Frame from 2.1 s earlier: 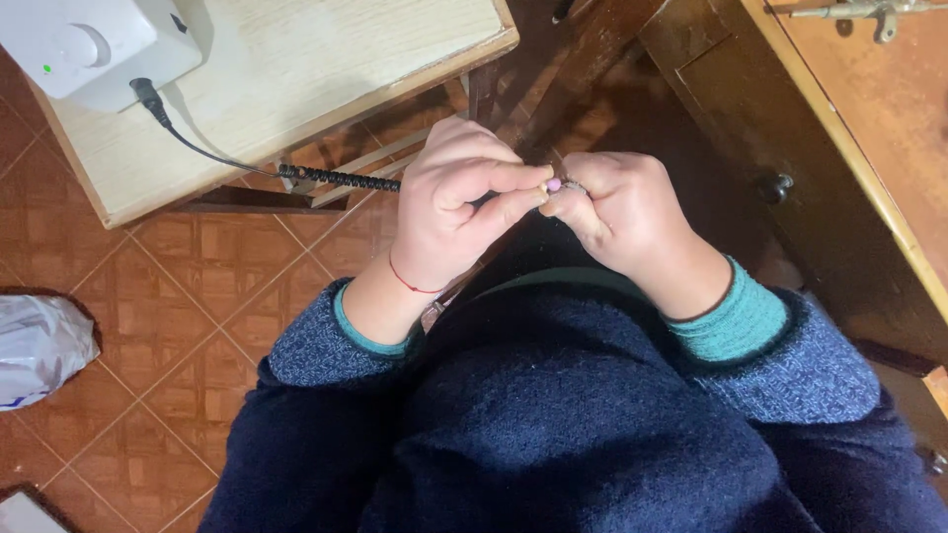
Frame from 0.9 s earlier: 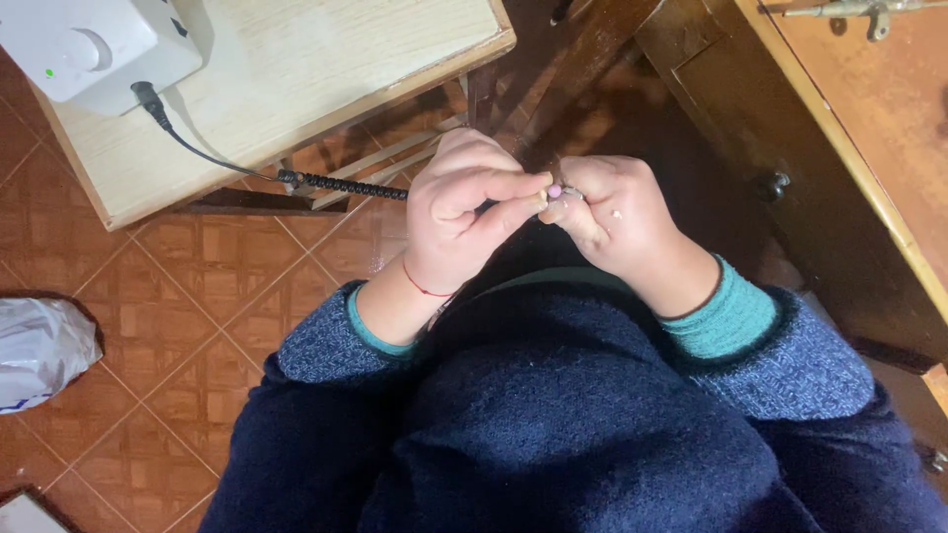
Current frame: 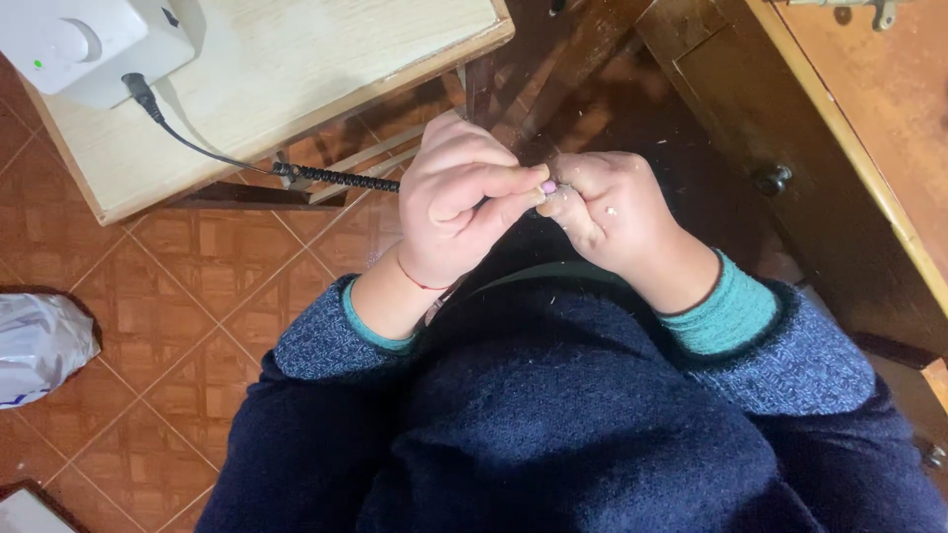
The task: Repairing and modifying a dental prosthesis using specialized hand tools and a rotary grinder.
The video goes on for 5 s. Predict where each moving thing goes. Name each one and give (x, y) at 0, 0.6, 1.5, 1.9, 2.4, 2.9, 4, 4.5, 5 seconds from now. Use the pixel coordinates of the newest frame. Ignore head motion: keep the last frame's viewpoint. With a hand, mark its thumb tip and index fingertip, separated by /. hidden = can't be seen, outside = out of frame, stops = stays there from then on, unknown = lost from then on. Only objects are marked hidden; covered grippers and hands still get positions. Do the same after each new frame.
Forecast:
grey rotary grinder handpiece: (570, 190) (599, 199) (624, 202) (623, 199) (602, 126) (280, 42) outside stops
small artificial tooth: (539, 190) (543, 182) hidden hidden (579, 230) hidden hidden hidden hidden
left hand: (544, 197)/(539, 177) (546, 193)/(532, 173) (310, 62)/(310, 66) (269, 108)/(271, 113) (571, 233)/(575, 224) (340, 84)/(329, 81) outside outside outside
right hand: (530, 202)/(550, 197) (554, 174)/(550, 182) (571, 167)/(594, 147) (572, 160)/(599, 140) (552, 84)/(592, 57) (552, 70)/outside outside outside outside

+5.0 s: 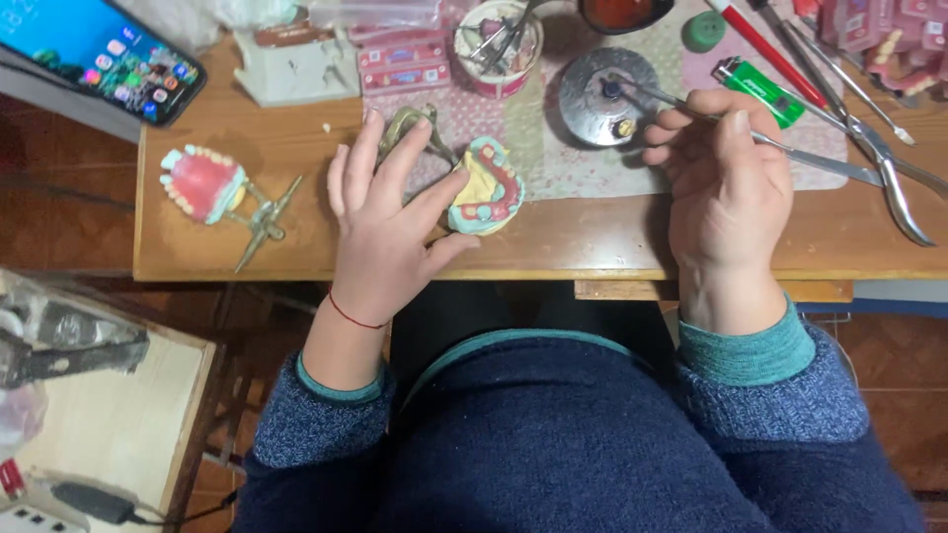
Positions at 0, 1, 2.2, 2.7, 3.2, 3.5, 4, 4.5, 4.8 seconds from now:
metal wax spatula: (714, 123) (712, 116) (580, 256) (569, 276) (569, 280) (569, 278) (574, 275) (575, 276) (584, 259)
left hand: (474, 245)/(460, 183) (491, 225)/(469, 199) (490, 229)/(468, 200) stops
right hand: (737, 114)/(702, 108) (761, 117)/(707, 114) (570, 267)/(561, 248) (551, 287)/(549, 262) (548, 289)/(545, 268) (546, 289)/(545, 267) (550, 285)/(551, 265) (556, 282)/(553, 268) (582, 267)/(573, 255)

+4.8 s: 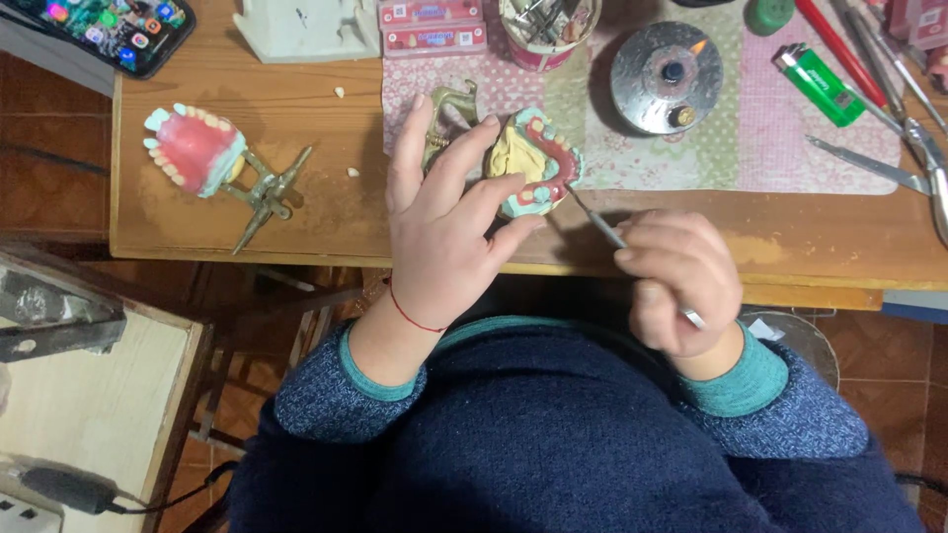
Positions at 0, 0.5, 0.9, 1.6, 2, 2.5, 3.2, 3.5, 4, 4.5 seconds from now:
metal wax spatula: (634, 255) (812, 85) (803, 93) (782, 138) (770, 129) stops
lower dental model on articulator frame: (533, 160) (537, 183) (545, 170) (545, 170) (545, 170) (545, 170) (537, 156) stops
left hand: (535, 219)/(515, 185) (529, 236)/(511, 199) (347, 192)/(314, 163) (377, 185)/(368, 183) (571, 241)/(545, 222) (616, 208)/(584, 187) (552, 216)/(530, 177) (544, 212)/(527, 180) stops
right hand: (649, 266)/(637, 252) (855, 94)/(823, 78) (803, 153)/(817, 132) (802, 169)/(798, 167) (583, 251)/(576, 222) (603, 191)/(619, 174) (568, 198)/(566, 182) (563, 197)/(561, 181) stops

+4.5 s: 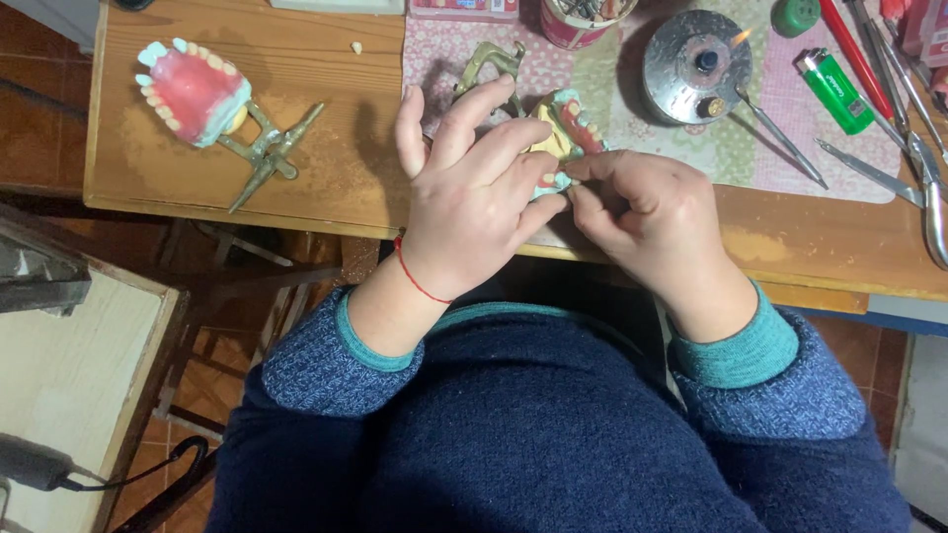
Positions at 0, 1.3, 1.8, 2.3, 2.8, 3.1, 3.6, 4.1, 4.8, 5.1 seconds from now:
lower dental model on articulator frame: (561, 141) (565, 143) (559, 145) (539, 213) (548, 236) (553, 262) (592, 280) (583, 289) (585, 308) (592, 306)
upper dental model on articulator arm: (194, 92) (194, 92) (194, 92) (194, 92) (217, 121) (209, 136) (461, 102) (576, 169) (556, 199) (578, 240)
left hand: (558, 199)/(540, 174) (562, 199)/(540, 176) (558, 206)/(541, 177) (501, 255)/(515, 201) (268, 152)/(122, 95) (280, 155)/(177, 108) (533, 157)/(488, 46) (592, 237)/(614, 95) (587, 234)/(564, 125) (603, 243)/(578, 147)
right hand: (573, 188)/(577, 169) (580, 197)/(585, 182) (576, 197)/(583, 181) (623, 176)/(631, 93) (597, 174)/(579, 153) (607, 214)/(602, 205) (703, 124)/(610, 204) (704, 165)/(574, 155) (678, 200)/(580, 208) (648, 177)/(588, 191)

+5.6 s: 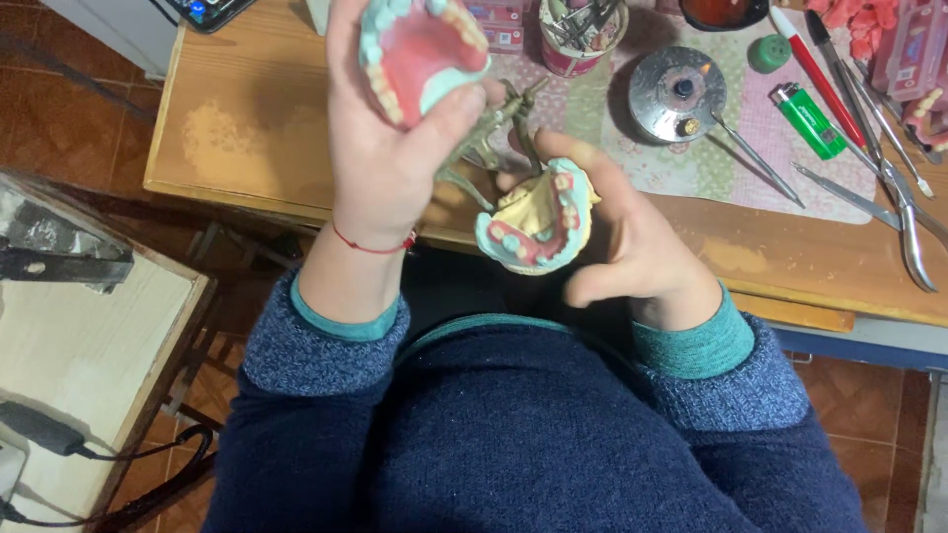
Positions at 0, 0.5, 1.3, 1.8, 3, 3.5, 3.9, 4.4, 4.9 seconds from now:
lower dental model on articulator frame: (536, 216) (533, 224) (544, 220) (542, 222) (556, 193) (548, 190) (549, 188) (551, 183) (563, 163)
upper dental model on articulator arm: (424, 52) (538, 163) (561, 161) (562, 164) (551, 126) (539, 122) (541, 122) (536, 110) (497, 87)
left hand: (483, 104)/(419, 2) (500, 312)/(547, 101) (546, 234)/(584, 118) (524, 238)/(603, 121) (544, 127)/(537, 49) (564, 150)/(528, 46) (565, 148)/(528, 46) (560, 138)/(526, 42) (535, 117)/(503, 29)
right hand: (579, 293)/(543, 142) (566, 269)/(533, 155) (589, 241)/(550, 138) (576, 242)/(555, 148) (567, 222)/(577, 190) (564, 226)/(574, 198) (568, 225)/(572, 199) (563, 224)/(568, 200) (574, 228)/(625, 130)

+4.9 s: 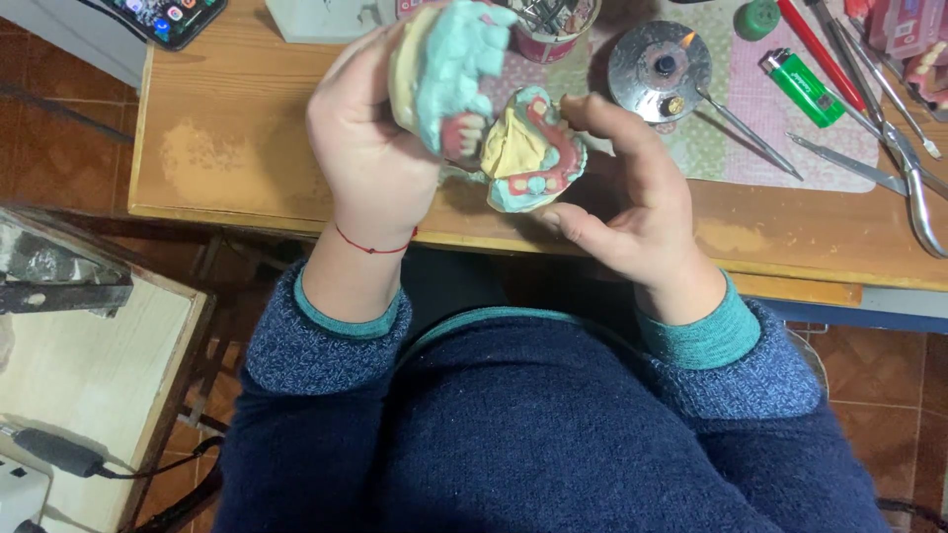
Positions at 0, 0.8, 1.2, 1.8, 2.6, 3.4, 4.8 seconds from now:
metal wax spatula: (749, 133) (774, 101) (786, 84) (788, 89) (824, 61) (776, 95) (774, 89)
lower dental model on articulator frame: (530, 150) (538, 157) (528, 115) (529, 124) (535, 131) (528, 125) (525, 127)
upper dental model on articulator arm: (452, 77) (412, 49) (392, 60) (404, 71) (419, 76) (404, 67) (407, 69)
left hand: (496, 104)/(451, 16) (450, 87)/(404, 23) (430, 98)/(378, 22) (442, 109)/(387, 27) (447, 98)/(406, 18) (443, 97)/(387, 12) (444, 100)/(394, 15)
right hand: (551, 214)/(592, 109) (763, 164)/(770, 125) (789, 67)/(758, 51) (828, 68)/(765, 65) (858, 45)/(805, 59) (820, 81)/(766, 106) (816, 71)/(757, 100)

